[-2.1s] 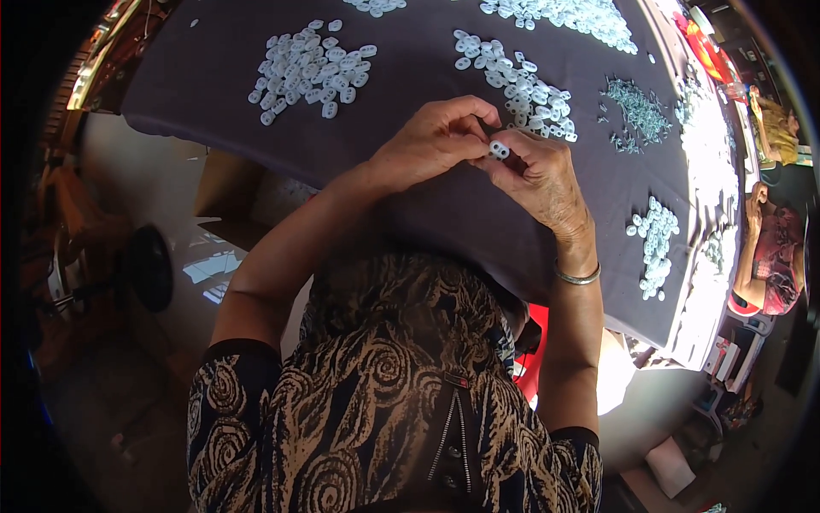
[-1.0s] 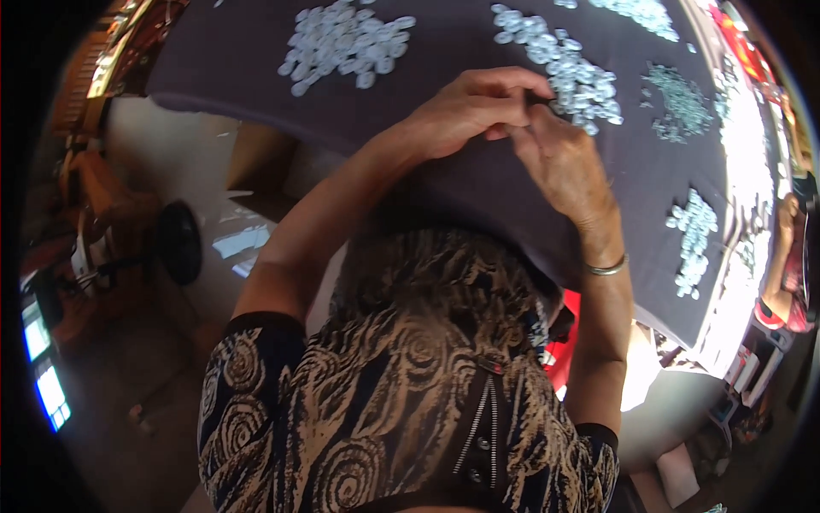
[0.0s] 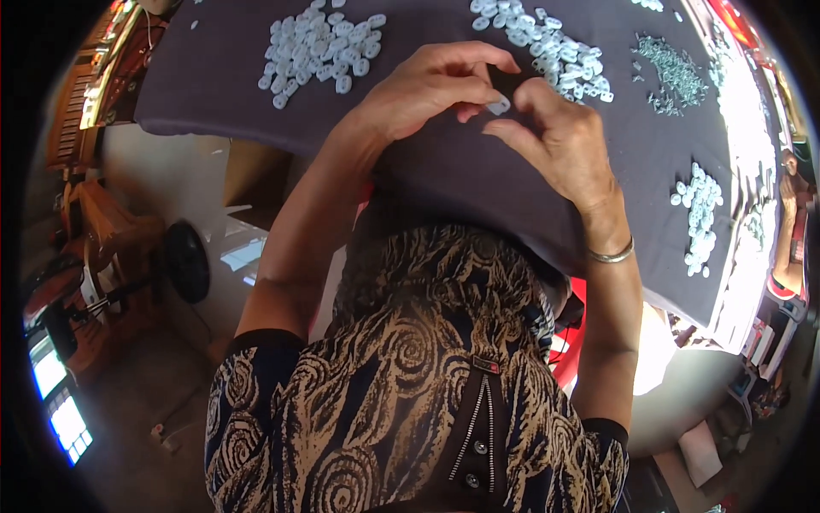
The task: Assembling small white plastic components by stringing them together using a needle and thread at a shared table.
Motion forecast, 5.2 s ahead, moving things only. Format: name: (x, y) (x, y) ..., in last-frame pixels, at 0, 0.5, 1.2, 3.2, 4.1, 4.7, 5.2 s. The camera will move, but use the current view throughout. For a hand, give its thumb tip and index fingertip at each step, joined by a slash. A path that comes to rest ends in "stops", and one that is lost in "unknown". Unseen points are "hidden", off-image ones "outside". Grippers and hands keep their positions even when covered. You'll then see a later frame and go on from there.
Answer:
left hand: (496, 96)/(519, 77) (342, 12)/(354, 7) (318, 48)/(318, 37) outside outside outside outside
right hand: (506, 117)/(529, 114) (759, 443)/(765, 392) outside (705, 483)/(707, 493) (713, 463)/(730, 434) (625, 352)/(654, 287) (531, 170)/(537, 152)

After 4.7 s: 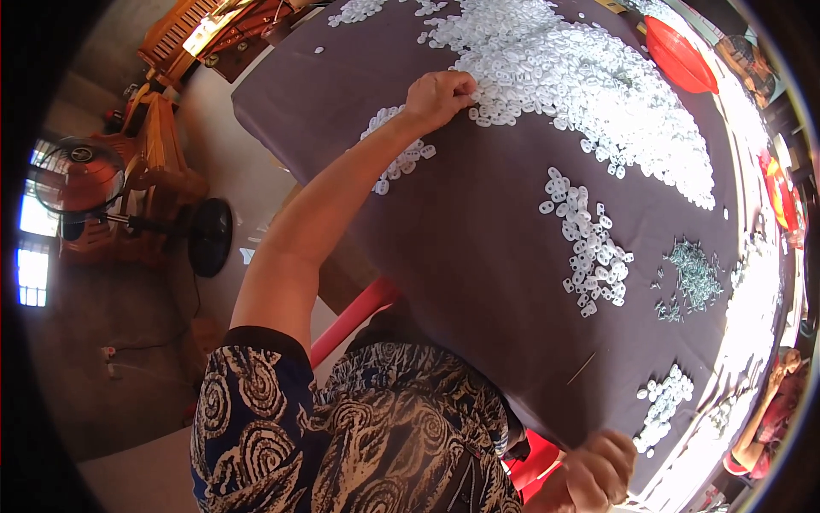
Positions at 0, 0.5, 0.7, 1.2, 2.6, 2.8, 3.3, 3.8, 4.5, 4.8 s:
white plastic piece with holes: hidden hidden hidden (565, 288) (545, 302) (552, 300) (544, 299) (555, 294) stops
left hand: (470, 100)/(467, 91) (463, 75)/(461, 72) (524, 163)/(527, 158) (560, 291)/(576, 276) (544, 295)/(556, 285) (549, 299)/(559, 288) (541, 297)/(553, 285) (550, 293)/(561, 278) (552, 295)/(560, 285) (550, 297)/(559, 288)
right hand: (526, 501)/(562, 470) (527, 350)/(536, 343) (535, 337)/(544, 333) (573, 296)/(568, 289) (556, 305)/(552, 305) (564, 303)/(557, 302) (556, 304)/(553, 304) (667, 300)/(671, 302) (656, 276)/(662, 274) (659, 277)/(660, 273)

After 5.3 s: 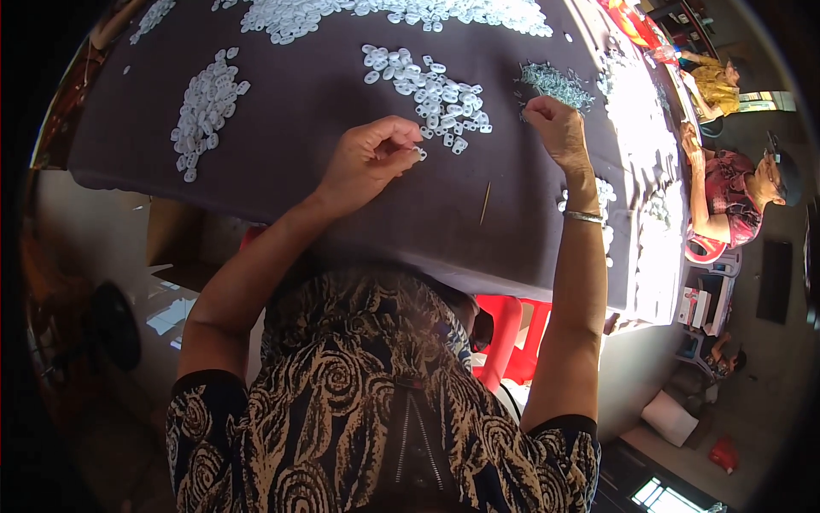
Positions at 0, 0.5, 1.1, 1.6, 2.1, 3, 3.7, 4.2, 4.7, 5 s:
white plastic piece with holes: (420, 154) (421, 155) (422, 141) (406, 123) (407, 126) (414, 132) (413, 127) (413, 129) (400, 125) (400, 126)
left hand: (416, 157)/(418, 143) (418, 155)/(419, 145) (418, 145)/(417, 127) (403, 126)/(401, 111) (403, 129)/(401, 109) (409, 135)/(407, 116) (407, 134)/(405, 110) (405, 132)/(405, 110) (399, 128)/(394, 110) (398, 130)/(392, 113)
right hand: (526, 112)/(528, 109) (523, 101)/(522, 105) (435, 120)/(430, 114) (439, 125)/(436, 120) (410, 179)/(415, 173) (440, 143)/(438, 142) (420, 111)/(416, 107) (417, 115)/(412, 113) (407, 113)/(404, 118) (411, 115)/(404, 118)

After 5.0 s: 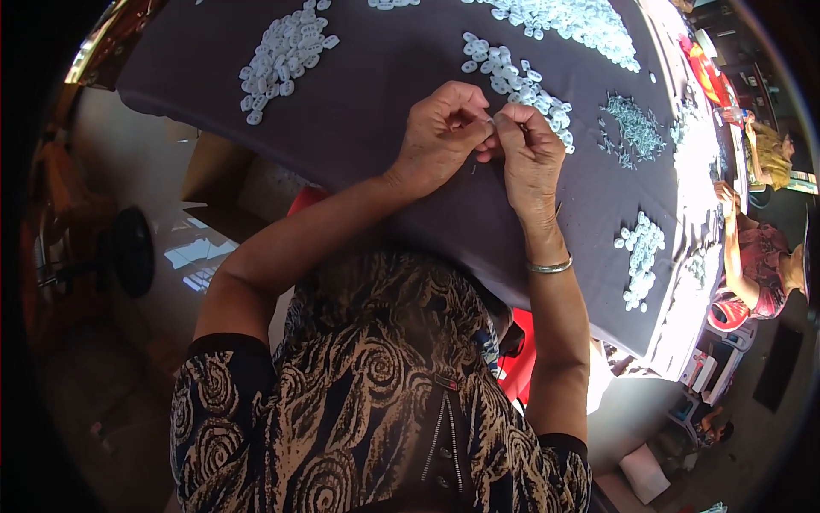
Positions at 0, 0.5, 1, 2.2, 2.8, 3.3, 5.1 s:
white oval plastic cap: hidden hidden hidden hidden (565, 142) (555, 136) (502, 165)
left hand: (488, 126)/(487, 108) (491, 130)/(492, 113) (487, 128)/(491, 119) (487, 130)/(492, 121) (487, 131)/(493, 122) stops
right hand: (503, 115)/(495, 116) (528, 118)/(514, 115) (578, 148)/(574, 147) (582, 144)/(583, 137) (563, 146)/(570, 143) (563, 144)/(560, 137) (503, 172)/(519, 167)

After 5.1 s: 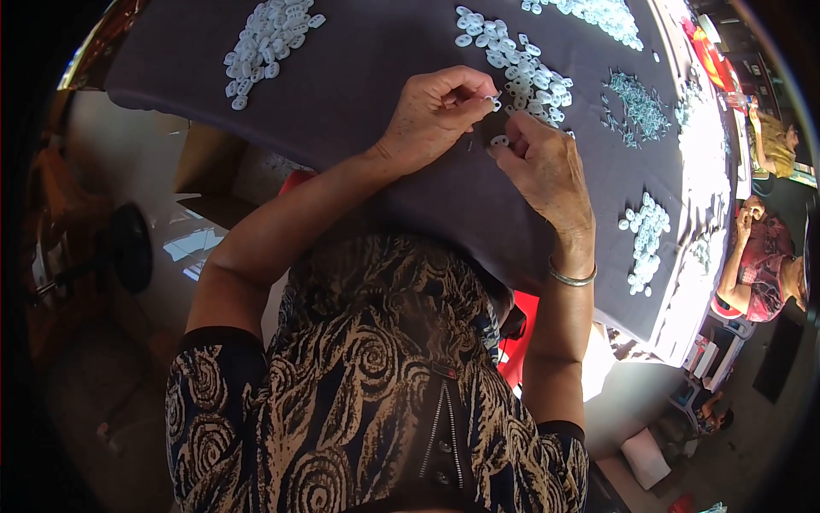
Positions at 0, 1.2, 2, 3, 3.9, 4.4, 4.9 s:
white plastic piece with holes: (495, 104) (503, 119) (505, 127) (505, 128) (501, 128) hidden hidden
white oval plastic cap: (500, 141) (523, 112) (516, 111) (514, 112) (503, 118) (503, 108) (509, 114)
left hand: (491, 103)/(495, 96) (496, 121)/(504, 110) (499, 127)/(506, 119) (499, 129)/(506, 121) (499, 126)/(498, 98) (493, 116)/(493, 86) (497, 115)/(503, 96)
right hand: (501, 149)/(518, 144) (529, 112)/(524, 108) (524, 107)/(518, 100) (523, 108)/(519, 100) (505, 115)/(505, 110) (500, 116)/(505, 107) (501, 130)/(510, 109)

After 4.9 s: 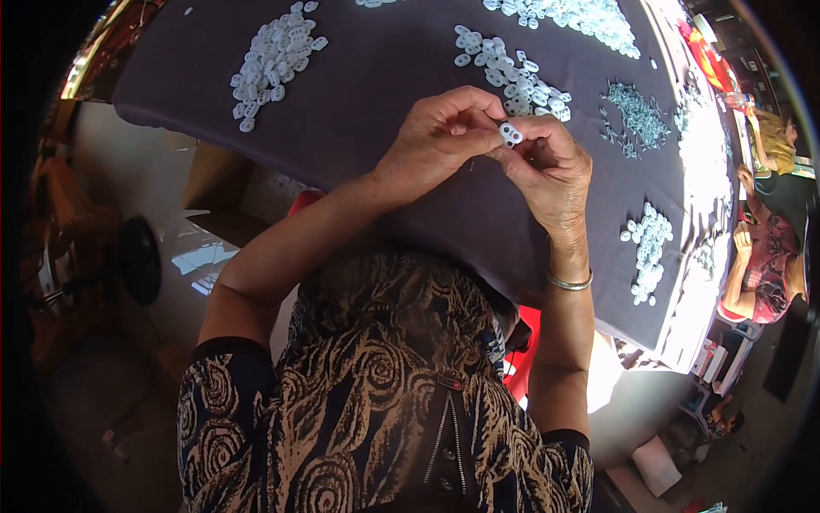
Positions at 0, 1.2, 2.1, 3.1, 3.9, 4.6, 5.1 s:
white oval plastic cap: (510, 133) (501, 151) (498, 158) (492, 160) (484, 165) (442, 100) hidden
left hand: (497, 135)/(503, 116) (500, 134)/(508, 120) (489, 150)/(509, 125) (486, 159)/(495, 146) (480, 159)/(507, 135) (440, 96)/(449, 79) (316, 46)/(318, 39)
right hand: (502, 149)/(511, 128) (492, 151)/(500, 134) (488, 170)/(498, 148) (471, 169)/(491, 154) (455, 170)/(490, 167) (500, 138)/(525, 152) (564, 132)/(566, 122)

